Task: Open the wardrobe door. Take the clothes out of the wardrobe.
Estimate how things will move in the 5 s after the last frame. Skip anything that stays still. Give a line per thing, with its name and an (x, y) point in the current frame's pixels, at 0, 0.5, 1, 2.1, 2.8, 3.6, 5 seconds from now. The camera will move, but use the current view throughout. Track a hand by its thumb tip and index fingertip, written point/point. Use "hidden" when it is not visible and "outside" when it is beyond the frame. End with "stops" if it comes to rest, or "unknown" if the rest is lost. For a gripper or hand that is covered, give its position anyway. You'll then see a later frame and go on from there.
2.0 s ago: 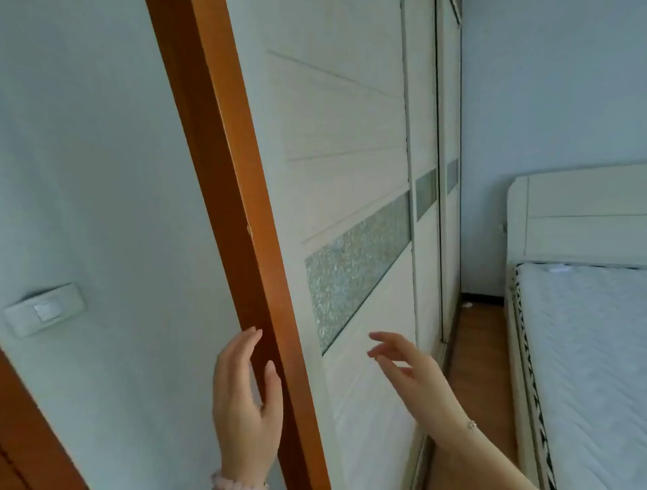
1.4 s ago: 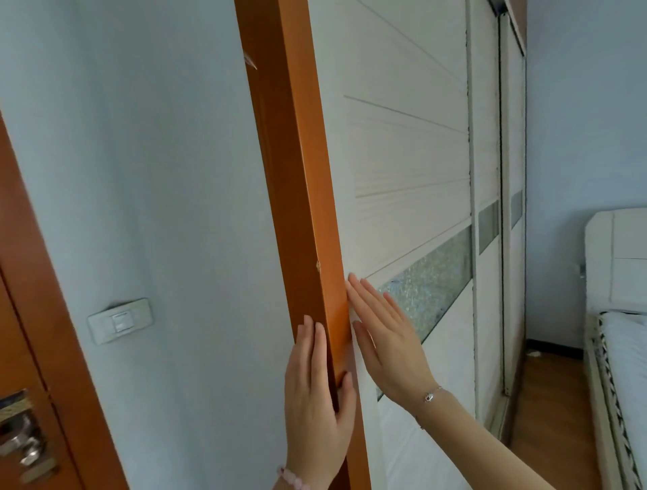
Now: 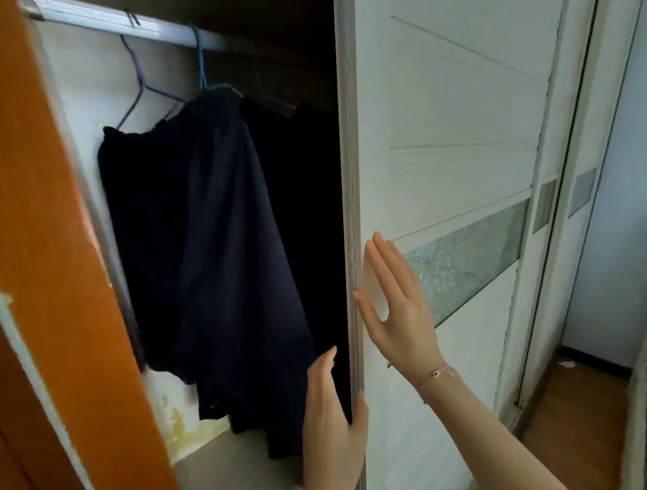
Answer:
white sliding wardrobe door: (445, 232) (498, 210) (514, 195) outside outside outside hidden
black trousers on purple hanger: (308, 202) (308, 202) (308, 202) (308, 202) (315, 203) (288, 193) (359, 382)
grey T-shirt on blue hanger: hidden (404, 223) (404, 223) (404, 223) (399, 207) (393, 179) (430, 317)
left hand: (360, 385)/(351, 345) (425, 333)/(421, 309) (471, 301)/(462, 283) (490, 240)/(488, 239) (334, 115)/(305, 111) (286, 126)/(301, 124) (386, 327)/(377, 297)
right hand: (355, 286)/(370, 241) (420, 255)/(433, 219) (462, 236)/(475, 207) (466, 176)/(474, 148) (397, 139)/(392, 136) (396, 109)/(398, 107) (452, 264)/(419, 266)

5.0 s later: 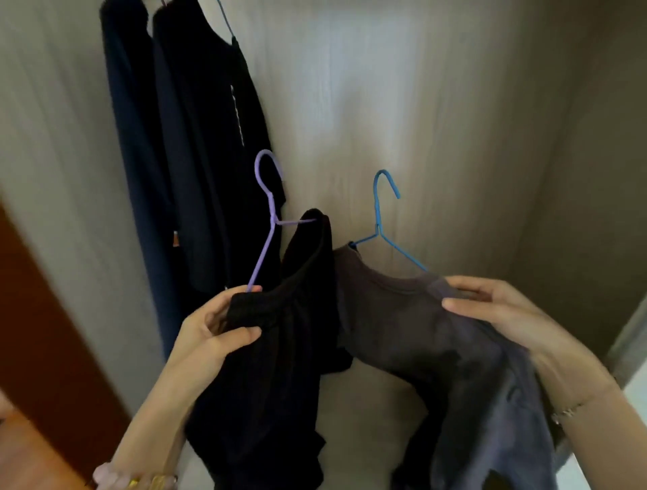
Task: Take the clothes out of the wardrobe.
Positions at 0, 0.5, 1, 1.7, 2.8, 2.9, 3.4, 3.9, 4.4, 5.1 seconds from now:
black trousers on purple hanger: (268, 379) outside outside hidden hidden hidden hidden hidden hidden hidden
grey T-shirt on blue hanger: (460, 379) (458, 453) outside outside hidden hidden hidden hidden hidden hidden
left hand: (261, 339)/(271, 296) outside unknown
right hand: (452, 315)/(425, 291) (417, 430)/(388, 417) outside outside unknown

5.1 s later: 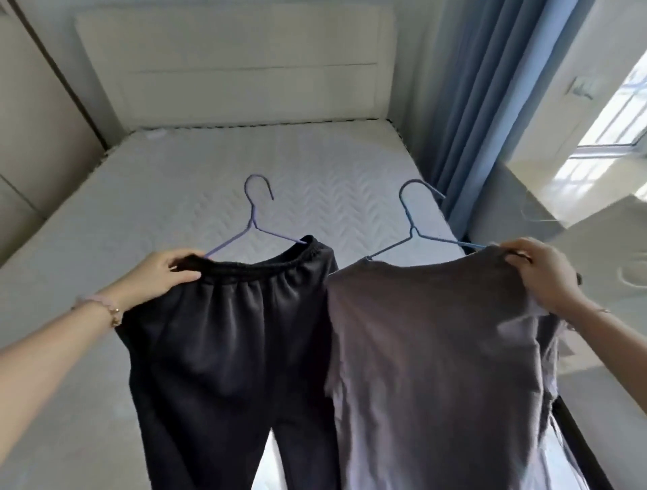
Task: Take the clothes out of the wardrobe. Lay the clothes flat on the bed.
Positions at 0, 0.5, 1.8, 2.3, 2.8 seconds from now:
black trousers on purple hanger: (238, 374) (250, 324) (241, 389) (241, 389) hidden
grey T-shirt on blue hanger: (440, 384) (388, 319) (392, 391) (392, 391) hidden
left hand: (198, 278)/(211, 263) (227, 266)/(229, 262) unknown
right hand: (503, 256)/(493, 249) (429, 259)/(423, 254) unknown

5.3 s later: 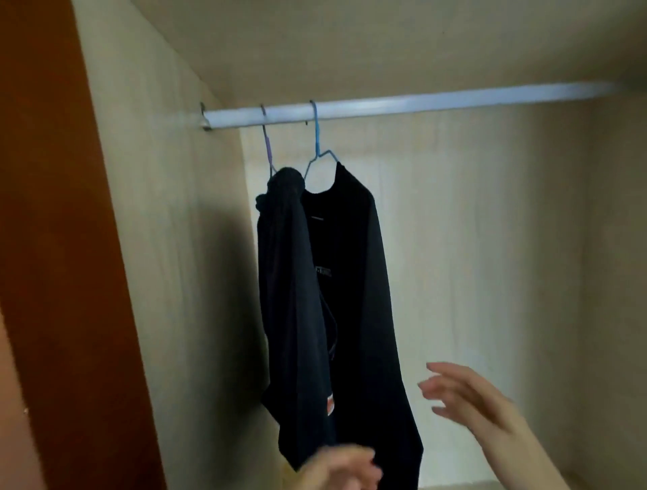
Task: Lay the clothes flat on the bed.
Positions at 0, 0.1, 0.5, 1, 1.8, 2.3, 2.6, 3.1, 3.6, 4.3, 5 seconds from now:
navy shorts on purple hanger: (293, 313) (293, 313) (285, 305) (279, 291) (275, 279) (290, 368) outside outside hidden hidden hidden
black Li-Ning T-shirt on blue hanger: (364, 323) (364, 323) (353, 299) (345, 279) (362, 273) (390, 355) outside outside hidden hidden hidden

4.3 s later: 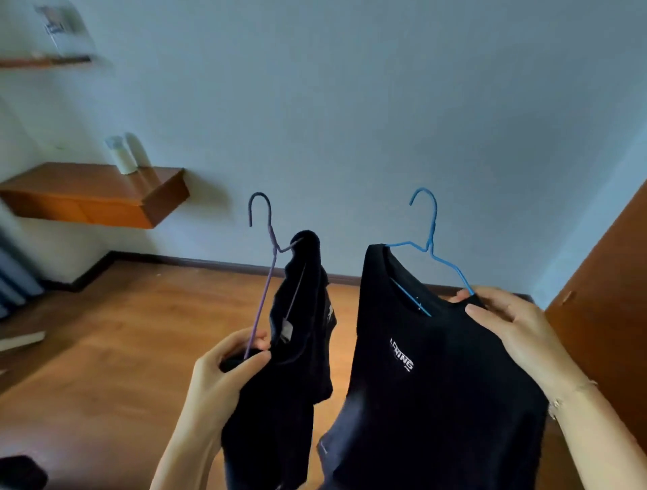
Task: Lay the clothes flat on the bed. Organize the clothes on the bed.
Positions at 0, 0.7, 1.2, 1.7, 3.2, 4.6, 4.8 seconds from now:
navy shorts on purple hanger: (278, 389) (207, 313) (144, 382) outside outside outside outside
black Li-Ning T-shirt on blue hanger: (440, 394) (285, 268) (156, 311) outside outside outside outside
left hand: (269, 357)/(272, 350) (183, 314)/(180, 299) (79, 435)/(74, 403) outside unknown
right hand: (467, 310)/(453, 302) (258, 209)/(253, 209) (101, 244)/(93, 251) outside outside outside outside

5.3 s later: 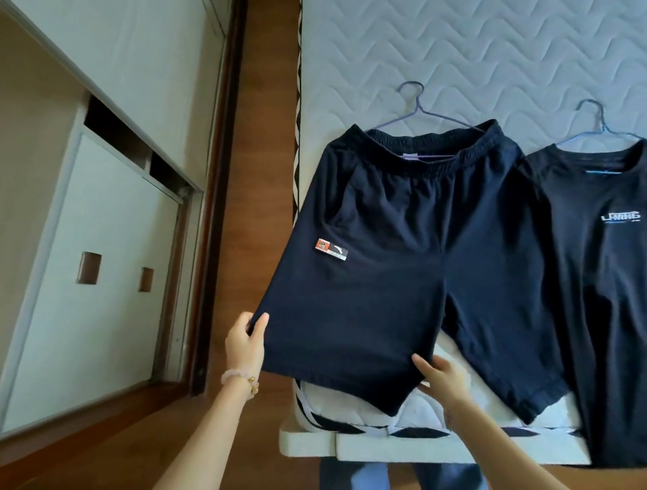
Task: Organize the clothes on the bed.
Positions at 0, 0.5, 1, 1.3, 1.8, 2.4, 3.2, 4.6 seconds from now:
navy shorts on purple hanger: (420, 263) (411, 258) (411, 260) (415, 258) (412, 256) (409, 251) (446, 269) (451, 271)
black Li-Ning T-shirt on blue hanger: (602, 288) (602, 288) (602, 288) (602, 288) (602, 288) (602, 288) (602, 288) (583, 292)
left hand: (264, 314)/(260, 336) (300, 342)/(291, 325) (496, 374)/(479, 372) (504, 365)/(476, 365) (460, 331)/(438, 328) (428, 321)/(421, 321) (495, 377)/(488, 370) (580, 440)/(557, 426)
right hand: (415, 357)/(410, 355) (448, 386)/(444, 382) (570, 398)/(566, 387) (567, 388)/(561, 406) (561, 336)/(562, 332) (544, 335)/(535, 327) outside outside

